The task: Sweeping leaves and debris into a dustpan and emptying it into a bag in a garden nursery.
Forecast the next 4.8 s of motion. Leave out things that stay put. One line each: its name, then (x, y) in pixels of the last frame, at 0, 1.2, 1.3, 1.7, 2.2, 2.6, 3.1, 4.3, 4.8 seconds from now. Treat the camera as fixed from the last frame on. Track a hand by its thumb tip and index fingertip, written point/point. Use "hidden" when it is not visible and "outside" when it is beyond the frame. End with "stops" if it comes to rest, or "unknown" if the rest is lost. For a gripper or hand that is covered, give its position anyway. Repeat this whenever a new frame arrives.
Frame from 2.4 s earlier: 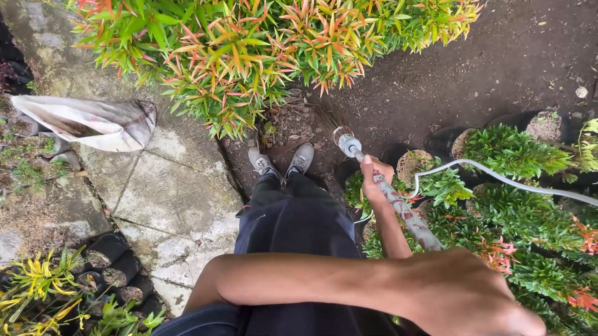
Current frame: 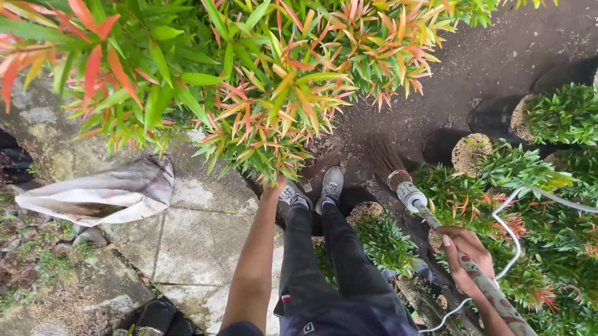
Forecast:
stick broom with floral handle: (437, 224) (474, 207) (475, 205) (466, 205) (462, 196) (472, 210) (480, 216) (436, 312) (445, 312)
brown long-handled dustpan: (299, 168) (283, 178) (288, 178) (302, 175) (314, 166) (292, 174) (297, 167) (306, 180) (306, 180)
left hand: (265, 181)/(272, 171) (257, 232)/(246, 225) (257, 232)/(246, 225) (235, 249)/(238, 259) (273, 235)/(268, 241) (253, 221)/(245, 224) (264, 194)/(244, 192) outside outside
right hand: (446, 239)/(439, 255) (514, 224)/(498, 234) (520, 220)/(504, 230) (516, 220)/(500, 237) (514, 211)/(497, 227) (516, 227)/(500, 234) (516, 234)/(500, 246) (356, 220)/(373, 236) (355, 228)/(380, 244)

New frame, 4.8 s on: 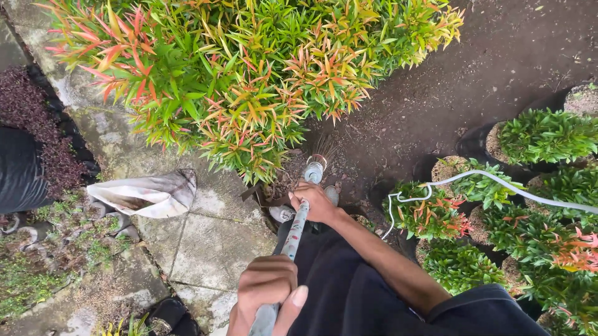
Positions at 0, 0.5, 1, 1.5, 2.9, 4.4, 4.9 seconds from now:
stick broom with floral handle: (302, 213) (332, 169) (317, 198) (343, 203) (279, 236) (290, 246) (285, 239)
left hand: (309, 279)/(275, 303) (329, 217)/(296, 240) (348, 285)/(296, 298) (363, 256)/(314, 258) (267, 303)/(246, 325) outside (297, 315)/(261, 335)
right hand: (291, 194)/(307, 205) (332, 155)/(335, 162) (301, 180)/(316, 195) (337, 176)/(350, 193) (278, 214)/(290, 223) (284, 217)/(302, 230) (276, 216)/(295, 224)

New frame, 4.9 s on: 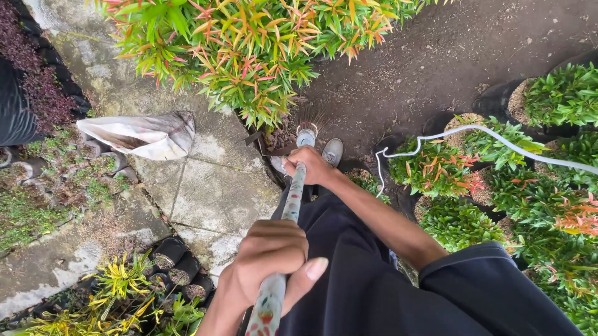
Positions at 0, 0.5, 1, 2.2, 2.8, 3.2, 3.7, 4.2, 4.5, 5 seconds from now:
stick broom with floral handle: (298, 182) (306, 181) (289, 198) (316, 179) (298, 192) (306, 183) (302, 198) (326, 169) (319, 191) (326, 179)
left hand: (324, 258)/(280, 276) (329, 256)/(286, 271) (286, 313)/(248, 335) (329, 252)/(273, 251) (313, 317)/(245, 298) (345, 310)/(278, 295) (342, 315)/(286, 301) (362, 297)/(299, 271) (364, 326)/(295, 299) (377, 278)/(322, 264)
right hand: (284, 161)/(305, 171) (294, 158)/(311, 171) (275, 179)/(296, 192) (311, 150)/(318, 168) (283, 164)/(292, 182) (292, 152)/(303, 170) (275, 177)/(295, 191) (307, 141)/(314, 159) (294, 165)/(299, 183) (306, 149)/(315, 166)

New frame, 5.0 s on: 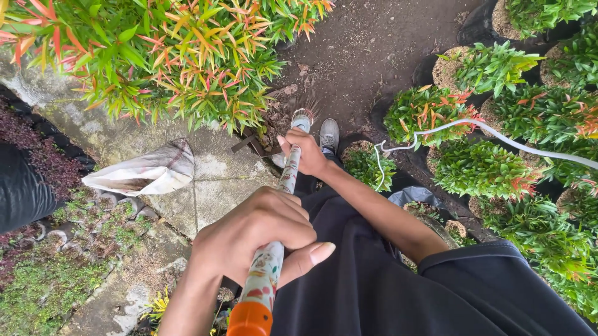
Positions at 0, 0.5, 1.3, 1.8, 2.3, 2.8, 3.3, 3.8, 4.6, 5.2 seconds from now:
stick broom with floral handle: (292, 163) (308, 168) (288, 179) (283, 182) (294, 170) (241, 199) (273, 163) (236, 196) (286, 20) (242, 81)
brown long-handled dustpan: (275, 123) (275, 123) (275, 123) (275, 123) (275, 123) (275, 123) (275, 123) (275, 123) (261, 136) (255, 130)
left hand: (330, 249)/(272, 251) (308, 274)/(252, 292) (280, 292)/(281, 321) (275, 254)/(279, 278) (283, 252)/(274, 279) (203, 319)/outside (237, 224)/(227, 258) (173, 318)/(168, 298) (248, 162)/(231, 162) (259, 150)/(255, 151)
right hand: (280, 140)/(294, 154) (294, 141)/(320, 153) (281, 156)/(301, 156) (281, 160)/(295, 163) (295, 142)/(309, 149) (250, 174)/(264, 180) (285, 139)/(289, 145) (260, 169)/(265, 173) (280, 49)/(296, 51) (252, 103)/(257, 106)

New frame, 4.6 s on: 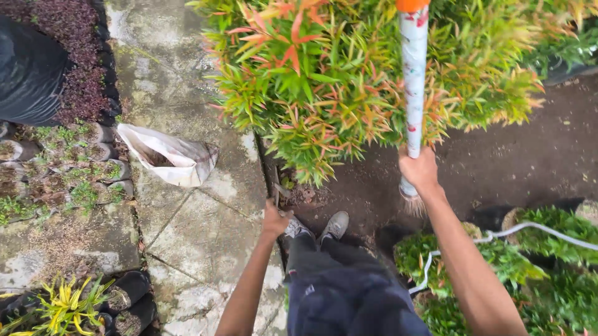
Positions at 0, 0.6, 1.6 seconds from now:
stick broom with floral handle: (413, 140) (356, 155) (226, 151)
brown long-handled dustpan: (301, 194) (285, 183) (199, 257)
left hand: (289, 210)/(271, 200) (290, 203)/(285, 202) (180, 308)/(193, 303)
right hand: (398, 154)/(401, 161) (349, 174)/(357, 179) (236, 181)/(241, 185)

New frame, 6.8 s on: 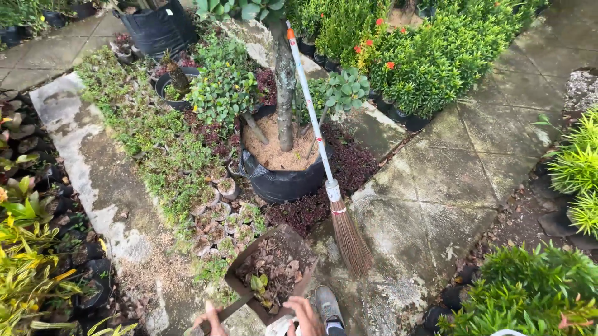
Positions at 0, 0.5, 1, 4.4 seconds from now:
brown long-handled dustpan: hidden (282, 331) outside hidden
white woven sack: (278, 328) (278, 328) (278, 328) outside
right hand: (295, 324)/(285, 306) outside unknown

